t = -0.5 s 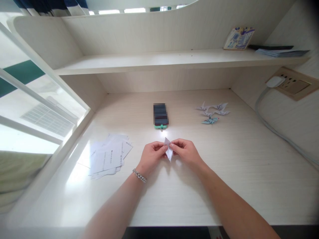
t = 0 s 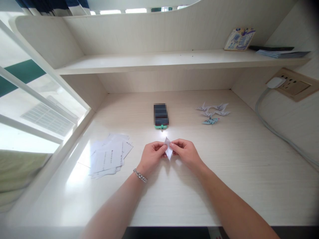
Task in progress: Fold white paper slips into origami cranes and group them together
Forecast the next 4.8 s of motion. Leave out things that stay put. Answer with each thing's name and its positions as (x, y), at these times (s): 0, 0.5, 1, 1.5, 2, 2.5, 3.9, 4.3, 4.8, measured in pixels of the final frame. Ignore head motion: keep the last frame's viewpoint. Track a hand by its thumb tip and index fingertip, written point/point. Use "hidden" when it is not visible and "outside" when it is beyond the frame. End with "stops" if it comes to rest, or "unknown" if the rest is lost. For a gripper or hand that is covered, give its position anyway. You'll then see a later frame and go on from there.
partly folded white paper crane: (168, 149) (168, 149) (172, 158) (171, 159) (171, 160) (172, 162) (173, 162) (169, 151) (170, 149)
left hand: (168, 146)/(170, 147) (168, 146)/(170, 147) (173, 152)/(172, 158) (173, 155)/(172, 158) (173, 155)/(172, 158) (173, 158)/(172, 161) (174, 156)/(173, 160) (170, 148)/(171, 150) (169, 146)/(170, 147)

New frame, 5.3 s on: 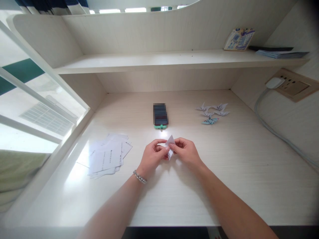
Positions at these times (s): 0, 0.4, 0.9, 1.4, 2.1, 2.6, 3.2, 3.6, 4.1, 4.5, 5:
left hand: (170, 148)/(168, 143) (170, 149)/(168, 143) (170, 150)/(169, 144) (171, 152)/(171, 145) (173, 152)/(173, 158) (173, 152)/(173, 159) (169, 149)/(168, 154) (167, 147)/(166, 145) (165, 148)/(165, 146) (165, 149)/(167, 147) (166, 147)/(163, 141)
right hand: (170, 145)/(170, 146) (170, 145)/(170, 146) (171, 144)/(170, 145) (172, 143)/(172, 144) (175, 141)/(174, 142) (173, 141)/(173, 143) (170, 145)/(170, 146) (169, 146)/(168, 146) (171, 148)/(167, 144) (172, 146)/(168, 144) (169, 148)/(172, 147)

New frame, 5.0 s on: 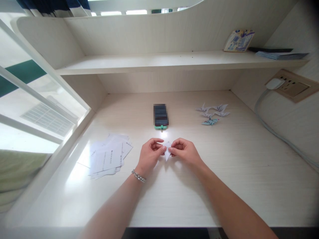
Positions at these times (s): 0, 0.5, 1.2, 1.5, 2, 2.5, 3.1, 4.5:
partly folded white paper crane: (167, 148) (171, 145) (175, 148) (174, 149) (171, 144) (170, 144) (171, 150) (172, 149)
left hand: (167, 148)/(164, 142) (171, 150)/(170, 153) (171, 151)/(172, 155) (171, 151)/(170, 156) (170, 148)/(170, 153) (169, 149)/(168, 155) (169, 149)/(169, 152) (166, 145)/(167, 149)
right hand: (169, 149)/(173, 148) (172, 145)/(175, 139) (171, 146)/(172, 146) (171, 143)/(171, 145) (170, 146)/(172, 147) (171, 146)/(172, 143) (171, 145)/(171, 147) (172, 143)/(170, 147)

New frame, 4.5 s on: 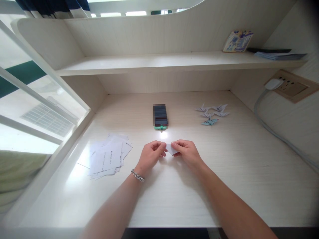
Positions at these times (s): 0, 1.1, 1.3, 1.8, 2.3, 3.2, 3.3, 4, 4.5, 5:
partly folded white paper crane: (171, 149) (167, 145) (168, 145) (166, 144) (167, 144) (168, 145) (168, 147) (166, 145) (166, 145) (167, 150)
right hand: (172, 143)/(170, 148) (168, 150)/(168, 146) (169, 150)/(168, 145) (172, 144)/(171, 140) (173, 144)/(171, 140) (170, 148)/(171, 148) (170, 149)/(169, 148) (167, 154)/(167, 146) (169, 150)/(167, 145) (168, 148)/(168, 147)

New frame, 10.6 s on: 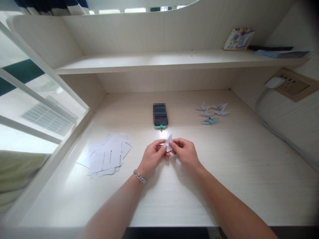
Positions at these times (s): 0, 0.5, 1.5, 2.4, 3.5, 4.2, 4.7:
partly folded white paper crane: (168, 145) (168, 147) (168, 152) (169, 152) (164, 148) (164, 149) (163, 151)
left hand: (169, 148)/(168, 142) (171, 151)/(170, 150) (169, 149)/(169, 152) (169, 150)/(170, 152) (166, 145)/(166, 147) (166, 145)/(166, 145) (163, 142)/(162, 146)
right hand: (170, 143)/(169, 144) (170, 144)/(170, 146) (170, 145)/(169, 146) (170, 147)/(170, 149) (167, 148)/(168, 153) (166, 150)/(169, 156) (164, 155)/(167, 158)

